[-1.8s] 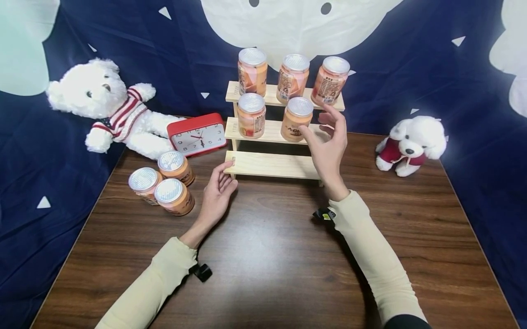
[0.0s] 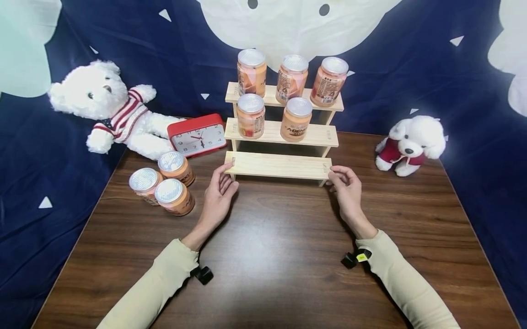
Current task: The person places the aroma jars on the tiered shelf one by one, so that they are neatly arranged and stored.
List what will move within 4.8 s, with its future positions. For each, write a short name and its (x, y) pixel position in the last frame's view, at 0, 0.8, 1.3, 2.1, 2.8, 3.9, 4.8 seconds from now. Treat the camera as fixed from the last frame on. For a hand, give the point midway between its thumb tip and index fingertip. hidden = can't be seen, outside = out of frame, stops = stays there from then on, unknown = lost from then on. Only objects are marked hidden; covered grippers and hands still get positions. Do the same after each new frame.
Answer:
orange aroma jar with silver lid: (175, 197) (175, 197) (175, 197) (175, 197) (176, 196) (197, 196) (231, 187)
left hand: (227, 173) (224, 187) (213, 184) (170, 179) (169, 182) (191, 188) (228, 181)

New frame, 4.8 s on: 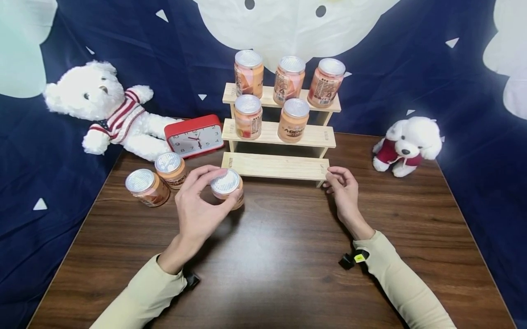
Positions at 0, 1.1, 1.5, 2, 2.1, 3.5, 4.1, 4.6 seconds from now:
orange aroma jar with silver lid: (228, 188) (280, 174) (289, 168) (292, 167) (293, 167) (310, 159) stops
left hand: (225, 182) (281, 167) (290, 162) (294, 161) (295, 161) (308, 155) (308, 155) (287, 157)

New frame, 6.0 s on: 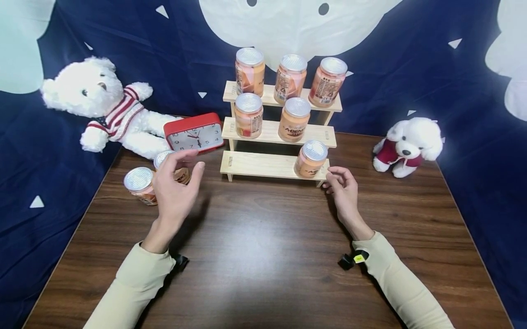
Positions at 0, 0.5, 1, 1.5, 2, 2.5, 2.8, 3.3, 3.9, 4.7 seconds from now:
orange aroma jar with silver lid: (143, 186) (143, 186) (143, 186) (145, 185) (144, 186) (143, 187) (143, 188) (162, 187) (205, 173) (253, 168)
left hand: (190, 157) (155, 157) (140, 166) (139, 173) (135, 176) (133, 177) (133, 176) (154, 174) (205, 163) (254, 161)

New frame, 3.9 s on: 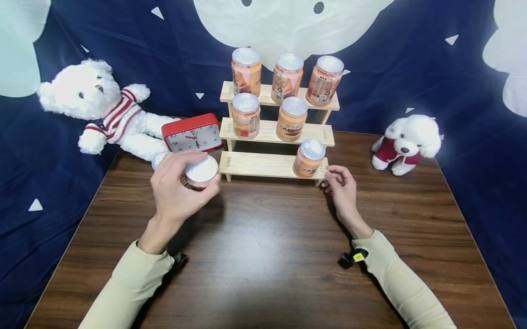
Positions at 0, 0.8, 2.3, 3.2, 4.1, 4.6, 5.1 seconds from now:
orange aroma jar with silver lid: (202, 174) (250, 168) (266, 161) (275, 154) stops
left hand: (202, 164) (252, 161) (263, 160) (265, 151) (237, 155) (203, 152) (171, 151)

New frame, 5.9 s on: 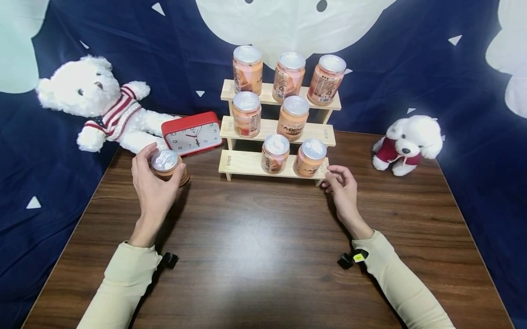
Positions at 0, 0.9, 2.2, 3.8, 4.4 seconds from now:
orange aroma jar with silver lid: (170, 168) (170, 168) (194, 160) (240, 158) hidden
left hand: (160, 155) (163, 160) (189, 151) (232, 146) unknown

